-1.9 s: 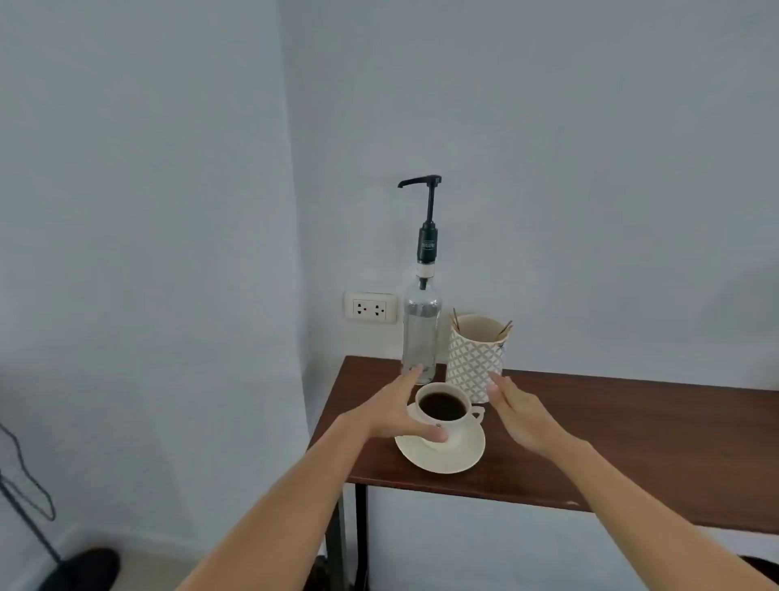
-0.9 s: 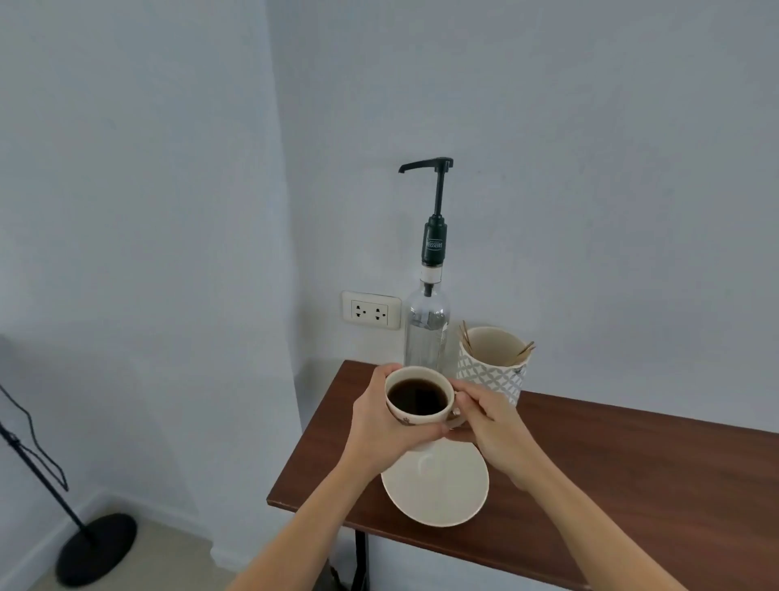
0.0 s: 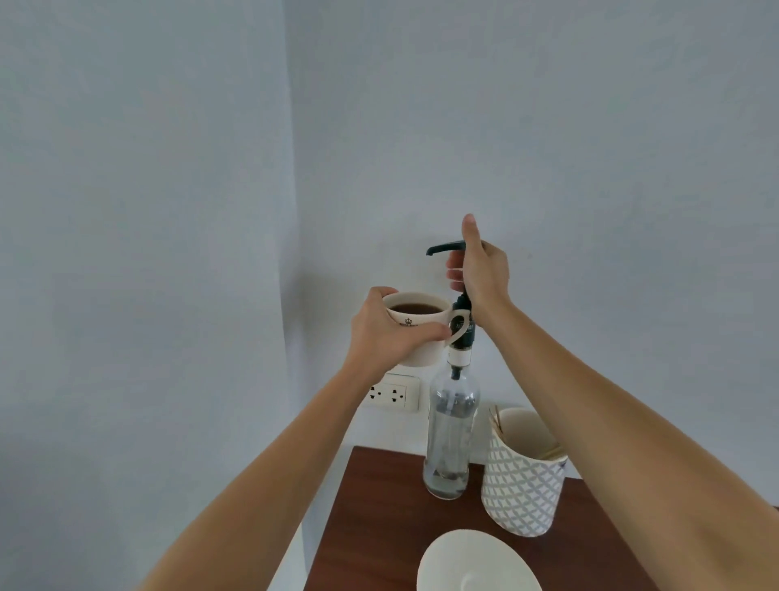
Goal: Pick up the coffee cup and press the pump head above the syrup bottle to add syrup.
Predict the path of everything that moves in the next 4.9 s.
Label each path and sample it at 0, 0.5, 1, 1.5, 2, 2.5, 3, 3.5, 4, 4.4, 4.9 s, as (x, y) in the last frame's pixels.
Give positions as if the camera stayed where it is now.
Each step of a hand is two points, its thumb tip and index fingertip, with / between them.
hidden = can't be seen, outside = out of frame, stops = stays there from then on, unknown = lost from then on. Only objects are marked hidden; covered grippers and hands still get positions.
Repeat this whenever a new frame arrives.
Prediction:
white coffee cup: (417, 328) (420, 306) stops
left hand: (449, 330)/(403, 296) (448, 305)/(407, 275) (449, 305)/(409, 276) (449, 305)/(408, 277) (451, 306)/(408, 278) (453, 308)/(410, 281) (451, 300)/(408, 273) stops
right hand: (468, 218)/(450, 258) (459, 243)/(441, 259) (459, 246)/(442, 262) (459, 247)/(441, 266) (459, 252)/(439, 273) (460, 254)/(440, 274) (454, 238)/(442, 256) (458, 244)/(443, 262) (458, 248)/(441, 266) (458, 250)/(442, 271) (458, 255)/(443, 274)

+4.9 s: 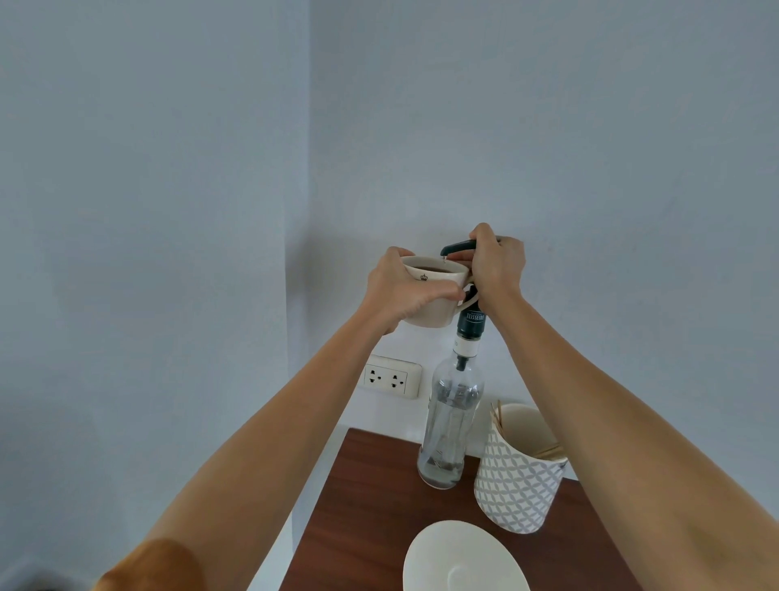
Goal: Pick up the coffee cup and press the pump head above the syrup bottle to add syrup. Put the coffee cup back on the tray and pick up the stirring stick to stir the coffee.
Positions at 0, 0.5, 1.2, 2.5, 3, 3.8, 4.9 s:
white coffee cup: (433, 291) (434, 289) (447, 342) (476, 559) (472, 567) stops
dark green syrup pump head: (467, 245) (473, 232) (483, 234) stops
wooden stirring stick: hidden hidden hidden hidden hidden (558, 428) (503, 540)
left hand: (465, 288)/(423, 260) (468, 288)/(424, 258) (489, 360)/(439, 305) outside/(475, 518) outside/(482, 523) outside/(471, 524) outside/(472, 523)
right hand: (475, 240)/(458, 259) (478, 228)/(458, 244) (494, 314)/(464, 323) (519, 529)/(487, 523) (565, 480)/(562, 480) (563, 397)/(570, 401) (505, 509)/(498, 523)

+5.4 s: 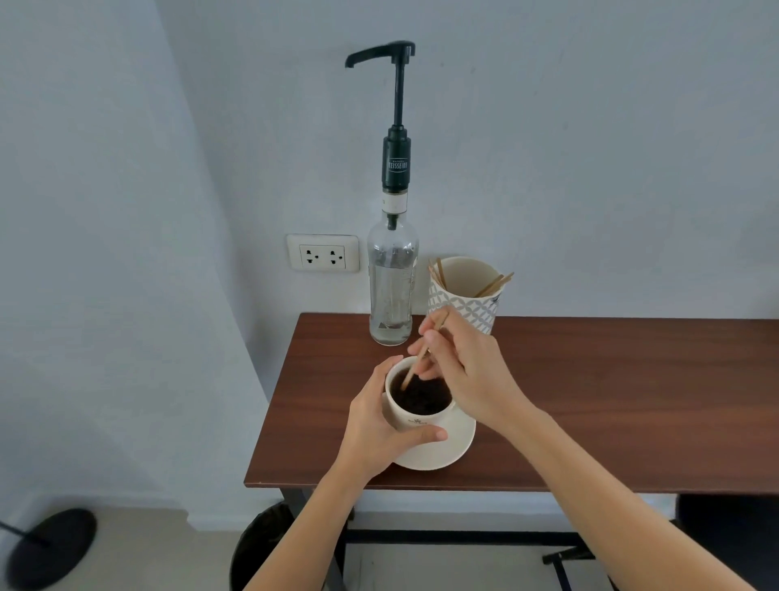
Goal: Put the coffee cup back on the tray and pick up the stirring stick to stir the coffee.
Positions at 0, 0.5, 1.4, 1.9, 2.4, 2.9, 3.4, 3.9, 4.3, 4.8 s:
wooden stirring stick: (422, 353) (431, 343) (435, 345) (445, 343) (451, 349) (454, 363) (436, 361) (439, 342) (435, 349) (447, 342)
right hand: (434, 329)/(425, 336) (438, 326)/(434, 329) (439, 330)/(436, 323) (445, 328)/(439, 318) (455, 331)/(449, 329) (456, 328)/(449, 329) (453, 328)/(445, 331) (451, 317)/(445, 319) (447, 321)/(441, 326) (454, 313)/(448, 319)

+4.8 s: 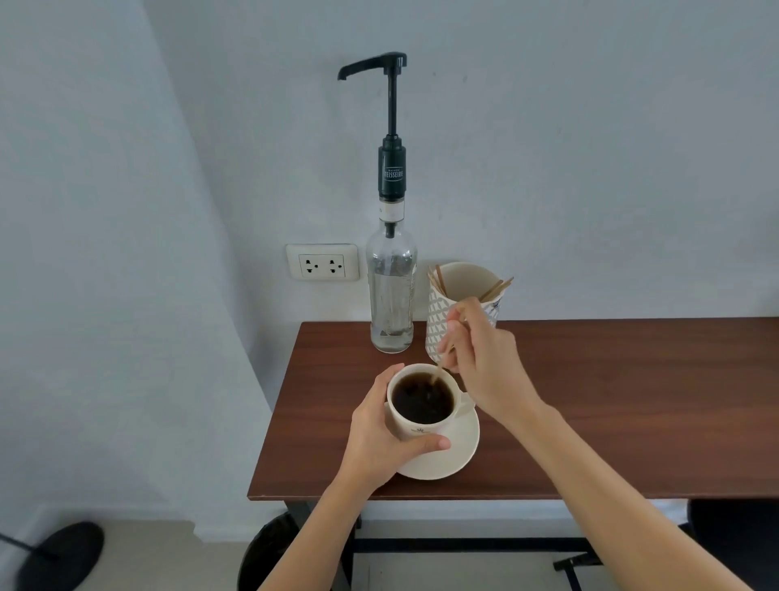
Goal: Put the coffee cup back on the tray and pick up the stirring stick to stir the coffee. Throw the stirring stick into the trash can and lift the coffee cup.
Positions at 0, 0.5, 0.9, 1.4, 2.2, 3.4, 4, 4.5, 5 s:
wooden stirring stick: (448, 350) (461, 357) (457, 365) (438, 366) (443, 360) (480, 361) (399, 322) (153, 465) (182, 524)
left hand: (451, 441)/(416, 368) (450, 441)/(417, 369) (450, 441)/(417, 369) (450, 441)/(417, 368) (450, 443)/(417, 369) (455, 439)/(401, 362) (238, 369)/(232, 347) (165, 404)/(149, 383) (195, 397)/(164, 379)
right hand: (455, 320)/(449, 326) (463, 317)/(457, 323) (458, 322)/(451, 328) (449, 328)/(442, 335) (461, 326)/(454, 335) (497, 308)/(489, 315) (459, 289)/(456, 292) (172, 459)/(173, 456) (258, 512)/(260, 504)

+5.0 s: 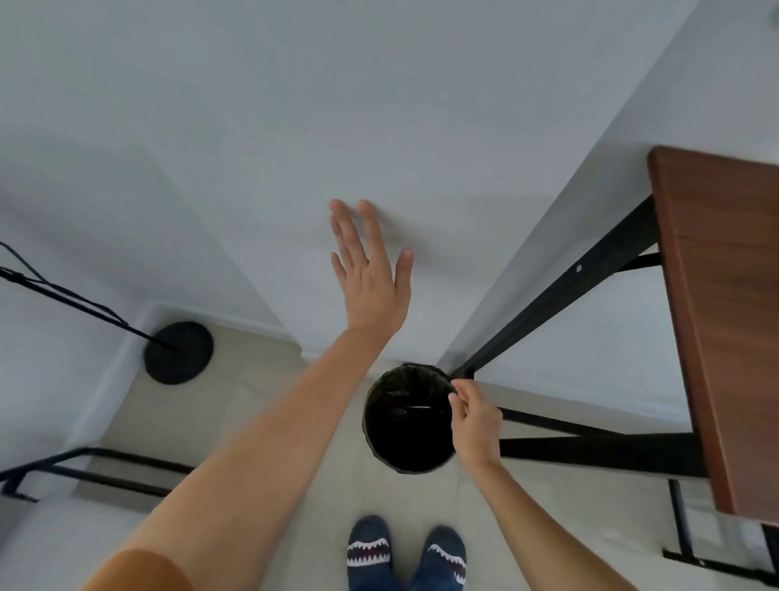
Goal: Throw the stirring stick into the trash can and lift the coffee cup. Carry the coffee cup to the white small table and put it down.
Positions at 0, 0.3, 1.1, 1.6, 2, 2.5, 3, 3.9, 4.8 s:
left hand: (405, 246)/(358, 206) (404, 248)/(358, 200) outside outside outside outside outside unknown
right hand: (453, 397)/(451, 386) (461, 384)/(456, 382) outside outside outside outside outside unknown

